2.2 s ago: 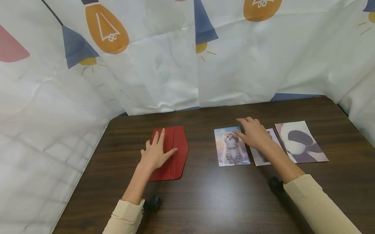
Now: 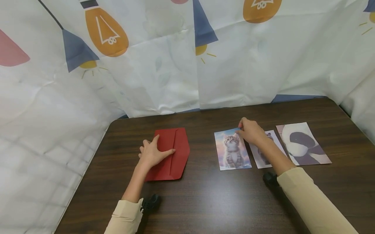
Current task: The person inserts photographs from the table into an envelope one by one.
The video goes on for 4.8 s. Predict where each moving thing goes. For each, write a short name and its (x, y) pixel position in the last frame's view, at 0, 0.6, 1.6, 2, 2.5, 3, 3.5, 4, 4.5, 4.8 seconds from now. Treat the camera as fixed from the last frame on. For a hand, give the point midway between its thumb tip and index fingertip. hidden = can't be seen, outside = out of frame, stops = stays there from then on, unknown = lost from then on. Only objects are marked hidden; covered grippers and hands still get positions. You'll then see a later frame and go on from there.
red envelope: (169, 153) (170, 149) (175, 143) (179, 141) (182, 135) (183, 133) (183, 133) (183, 133) (187, 133) (189, 133)
tabby kitten photo with pastel sky: (233, 149) (232, 149) (233, 147) (232, 147) (230, 147) (229, 146) (227, 144) (226, 144) (225, 145) (223, 146)
left hand: (158, 143) (159, 141) (167, 134) (172, 134) (173, 128) (174, 126) unknown
right hand: (233, 131) (232, 129) (236, 126) (236, 126) (238, 126) (238, 126) (237, 124) stops

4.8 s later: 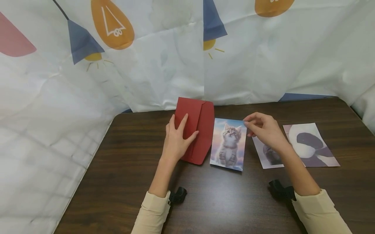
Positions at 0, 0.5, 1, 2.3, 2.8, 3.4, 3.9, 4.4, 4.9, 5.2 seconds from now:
red envelope: (194, 131) (196, 131) (198, 131) (204, 134) (206, 134) (209, 135) (212, 136) (215, 137) (217, 138) (218, 139)
tabby kitten photo with pastel sky: (229, 144) (229, 144) (227, 142) (219, 143) (219, 144) (217, 143) (215, 144) (218, 146) stops
left hand: (186, 124) (188, 124) (191, 125) (196, 127) (199, 128) (201, 129) (204, 130) (207, 132) (209, 133) (211, 134)
right hand: (240, 123) (241, 122) (241, 121) (235, 124) (234, 126) (232, 126) (231, 127) (229, 128) stops

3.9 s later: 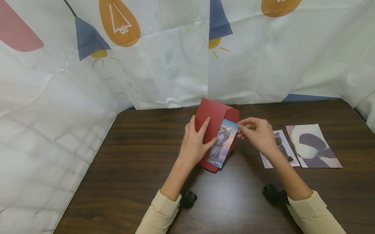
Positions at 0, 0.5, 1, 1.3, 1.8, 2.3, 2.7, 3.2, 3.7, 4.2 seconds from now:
red envelope: (215, 135) (218, 136) (220, 137) (221, 138) (223, 138) (223, 139) (218, 137) (214, 137) (209, 137) hidden
tabby kitten photo with pastel sky: (218, 142) (221, 144) (222, 146) (222, 147) (222, 148) (222, 148) (219, 146) (214, 145) (210, 144) hidden
left hand: (208, 129) (210, 130) (212, 132) (214, 133) (216, 133) (216, 133) (211, 131) (206, 130) (201, 129) unknown
right hand: (234, 126) (232, 127) (230, 127) (230, 128) (228, 128) (228, 127) (227, 126) (234, 125) (246, 123) (256, 124)

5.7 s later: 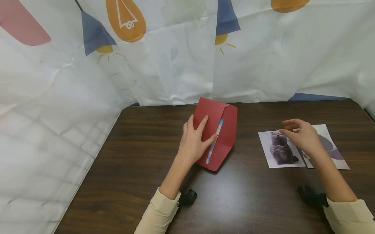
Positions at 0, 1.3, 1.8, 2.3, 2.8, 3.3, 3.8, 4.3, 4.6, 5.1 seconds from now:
gray cat photo with white background: (281, 149) (281, 149) (281, 149) (280, 149) (278, 147) (275, 146) (271, 144) (265, 142) (263, 141) (262, 140)
right hand: (279, 127) (285, 132) unknown

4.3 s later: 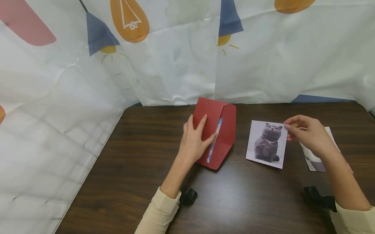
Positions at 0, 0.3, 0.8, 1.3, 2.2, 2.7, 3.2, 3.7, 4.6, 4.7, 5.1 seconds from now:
red envelope: (213, 133) (213, 133) (214, 134) (215, 135) (218, 136) (220, 134) (219, 130) (221, 126) (224, 127) stops
tabby kitten photo with pastel sky: (214, 140) (214, 140) (215, 141) (216, 142) (219, 144) (221, 142) (220, 138) (223, 133) (225, 135) stops
gray cat photo with white background: (267, 144) (265, 143) (264, 142) (261, 143) (249, 145) (243, 143) (240, 139) (243, 134) (247, 135) stops
right hand: (282, 126) (280, 125) (281, 124) (278, 125) (265, 129) (259, 127) (255, 123) (258, 117) (262, 118) stops

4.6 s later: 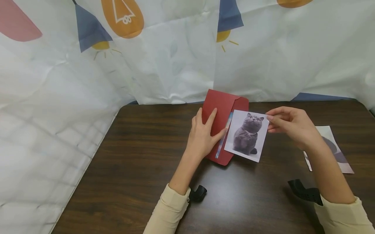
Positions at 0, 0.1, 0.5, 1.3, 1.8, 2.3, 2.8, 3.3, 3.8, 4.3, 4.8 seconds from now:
red envelope: (223, 127) (223, 127) (224, 128) (225, 128) (226, 129) (228, 129) (228, 129) (229, 130) (231, 131) stops
tabby kitten photo with pastel sky: (224, 135) (224, 135) (224, 136) (225, 138) (226, 138) (236, 118) (236, 117) (238, 118) (240, 120) stops
gray cat photo with white background: (247, 136) (246, 135) (246, 135) (239, 139) (239, 140) (237, 142) (233, 142) (232, 142) (232, 144) stops
right hand: (263, 118) (263, 118) (263, 118) (254, 122) (253, 123) (251, 124) (247, 126) (244, 127) (242, 128) (239, 129) (238, 129)

